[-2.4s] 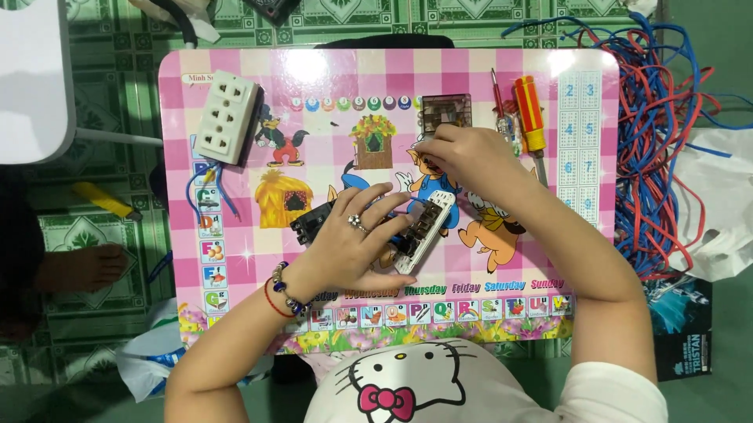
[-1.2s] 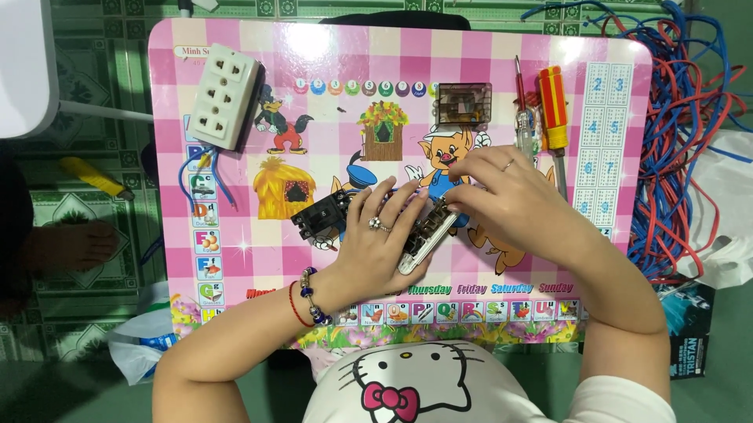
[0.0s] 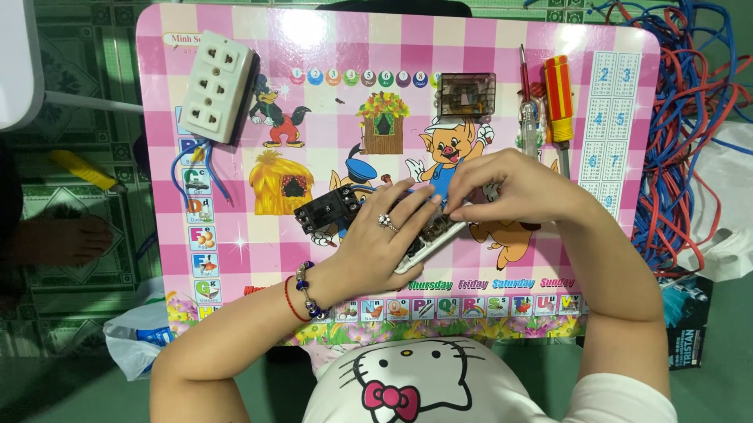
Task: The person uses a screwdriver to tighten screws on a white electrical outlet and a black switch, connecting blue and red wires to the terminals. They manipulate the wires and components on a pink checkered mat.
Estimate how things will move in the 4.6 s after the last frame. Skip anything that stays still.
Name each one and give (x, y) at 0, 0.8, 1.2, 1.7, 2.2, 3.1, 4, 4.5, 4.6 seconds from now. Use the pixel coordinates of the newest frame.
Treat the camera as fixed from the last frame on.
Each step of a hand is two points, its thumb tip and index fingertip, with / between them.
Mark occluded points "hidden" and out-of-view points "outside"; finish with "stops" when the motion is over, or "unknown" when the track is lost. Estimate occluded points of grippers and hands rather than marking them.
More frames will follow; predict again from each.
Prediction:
white outlet with exposed terminals: (431, 240) (418, 242) (417, 241) (416, 240) (416, 239) (417, 237) (412, 250) (402, 251) (408, 240)
black switch with wires: (328, 210) (329, 194) (323, 190) stops
clear tester screwdriver with red cap: (528, 108) (528, 108) (528, 108) (528, 108) (528, 108) (522, 127) (577, 154) (600, 237) (595, 246)
left hand: (421, 257)/(440, 201) (402, 262)/(434, 208) (407, 264)/(432, 207) (406, 265)/(432, 205) (400, 262)/(434, 207) (406, 261)/(428, 215) (420, 260)/(428, 234) (413, 264)/(433, 234) (412, 261)/(434, 223)
right hand: (455, 218)/(445, 216) (451, 227)/(438, 233) (539, 140)/(523, 132) (612, 105)/(569, 111) (596, 181)/(598, 125) (507, 151)/(513, 148) (544, 180)/(573, 141) (577, 242)/(589, 215) (575, 248)/(581, 219)

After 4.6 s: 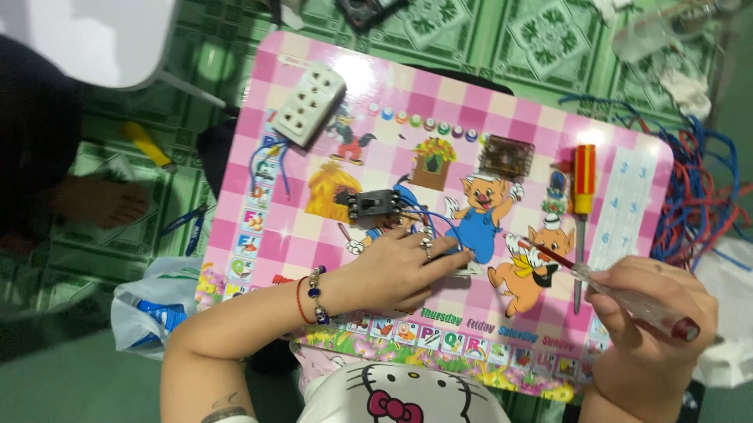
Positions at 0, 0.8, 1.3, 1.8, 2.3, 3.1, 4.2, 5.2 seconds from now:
clear tester screwdriver with red cap: (614, 294) (542, 280) (536, 277) (538, 282) (530, 295) (538, 292) (536, 280) (524, 275)
left hand: (438, 286)/(468, 254) (451, 276)/(459, 240) (454, 274)/(465, 249) (454, 273)/(474, 245) stops
right hand: (594, 296)/(601, 274) (527, 281)/(531, 272) (519, 279)/(527, 270) (516, 284)/(530, 275) (508, 300)/(521, 289) (515, 295)/(528, 285) (510, 283)/(521, 271) (520, 287)/(553, 281)

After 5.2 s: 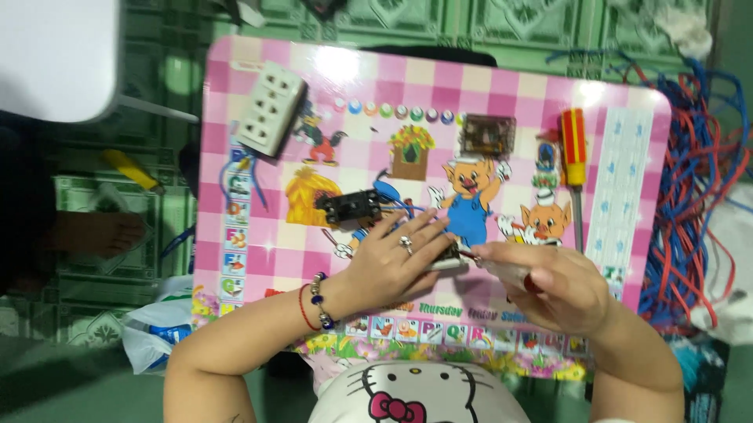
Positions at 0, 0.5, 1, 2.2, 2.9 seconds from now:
right hand: (505, 279)/(532, 276) (508, 274)/(545, 269) (505, 280)/(538, 269) (495, 280)/(514, 292) (493, 280)/(505, 298)

